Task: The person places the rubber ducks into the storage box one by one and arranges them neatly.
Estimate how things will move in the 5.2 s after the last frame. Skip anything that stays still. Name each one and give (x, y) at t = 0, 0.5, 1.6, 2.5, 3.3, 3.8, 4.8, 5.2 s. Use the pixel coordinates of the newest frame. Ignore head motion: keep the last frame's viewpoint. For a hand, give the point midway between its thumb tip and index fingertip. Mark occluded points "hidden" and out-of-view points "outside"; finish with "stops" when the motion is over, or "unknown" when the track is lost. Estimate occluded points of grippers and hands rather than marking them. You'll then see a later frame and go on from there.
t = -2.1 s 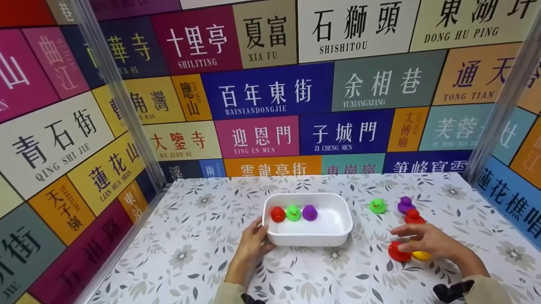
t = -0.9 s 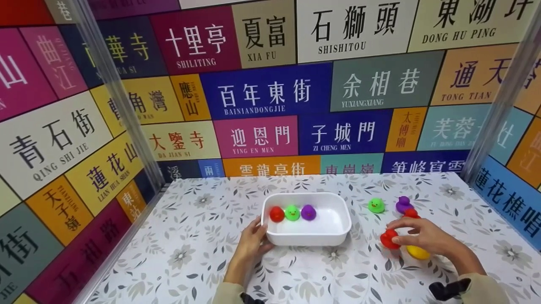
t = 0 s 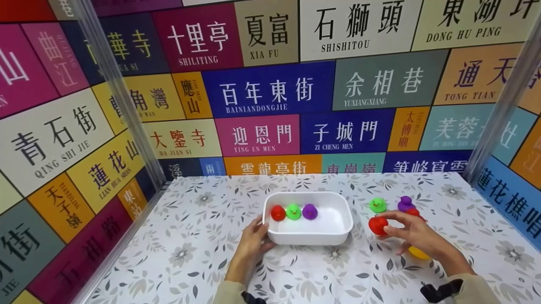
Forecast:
red rubber duck: (378, 225) (374, 225) (353, 213) (335, 206) (328, 211) stops
right hand: (385, 218) (380, 221) (357, 206) (340, 198) (333, 204) (333, 205) (348, 187) (374, 182)

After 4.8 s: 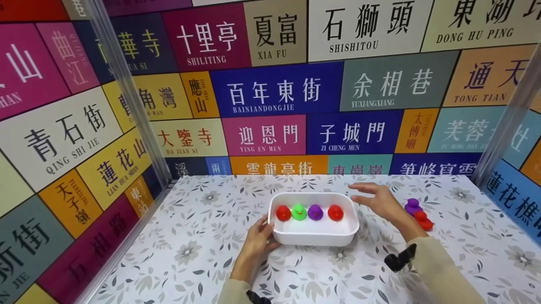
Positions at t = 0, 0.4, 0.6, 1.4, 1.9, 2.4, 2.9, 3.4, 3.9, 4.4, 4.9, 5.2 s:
green rubber duck: (385, 206) (385, 206) (385, 206) (385, 206) (384, 207) (384, 207) (383, 207) (381, 201) (373, 192) (355, 181) (330, 184) (313, 190)
right hand: (355, 188) (382, 184) (391, 184) (393, 190) (388, 195) (388, 198) (388, 199) (385, 192) (378, 183) (362, 176) (337, 178) (320, 186)

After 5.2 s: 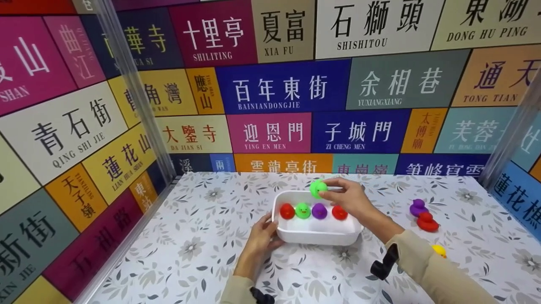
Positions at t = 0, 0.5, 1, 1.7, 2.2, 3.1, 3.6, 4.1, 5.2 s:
green rubber duck: (319, 188) (302, 198) (294, 212) (289, 222) stops
right hand: (325, 184) (307, 193) (299, 207) (295, 216) (293, 219) (312, 202) (346, 187) (378, 190) (433, 204)

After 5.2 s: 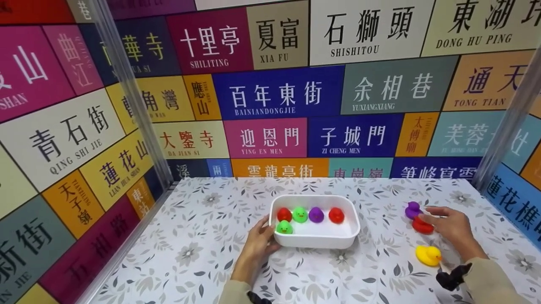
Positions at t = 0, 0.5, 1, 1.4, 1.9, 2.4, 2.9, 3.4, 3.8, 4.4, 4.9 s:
red rubber duck: (422, 225) (422, 225) (421, 224) (421, 224) (418, 216) (406, 214) (388, 210) (369, 208) (354, 206) (333, 209) (319, 213)
right hand: (428, 207) (426, 211) (424, 214) (426, 214) (423, 207) (408, 206) (389, 200) (371, 199) (358, 197) (339, 201) (325, 206)

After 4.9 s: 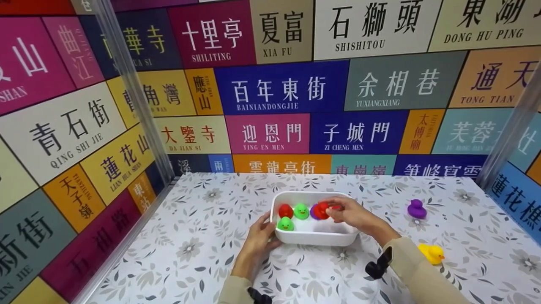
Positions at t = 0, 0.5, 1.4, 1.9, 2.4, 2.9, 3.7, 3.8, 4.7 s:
red rubber duck: (321, 210) (312, 218) (304, 224) stops
right hand: (327, 203) (317, 210) (309, 217) (307, 219) (320, 210) (354, 196) (407, 200) (411, 202) (433, 228)

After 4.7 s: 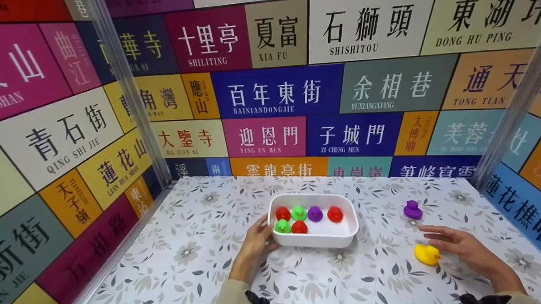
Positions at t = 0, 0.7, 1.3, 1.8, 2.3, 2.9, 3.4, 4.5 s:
yellow rubber duck: (427, 254) (426, 254) (426, 253) (423, 241) (414, 231) (398, 223) (383, 216) (335, 210)
right hand: (428, 229) (431, 240) (431, 243) (426, 233) (416, 221) (399, 215) (385, 208) (338, 204)

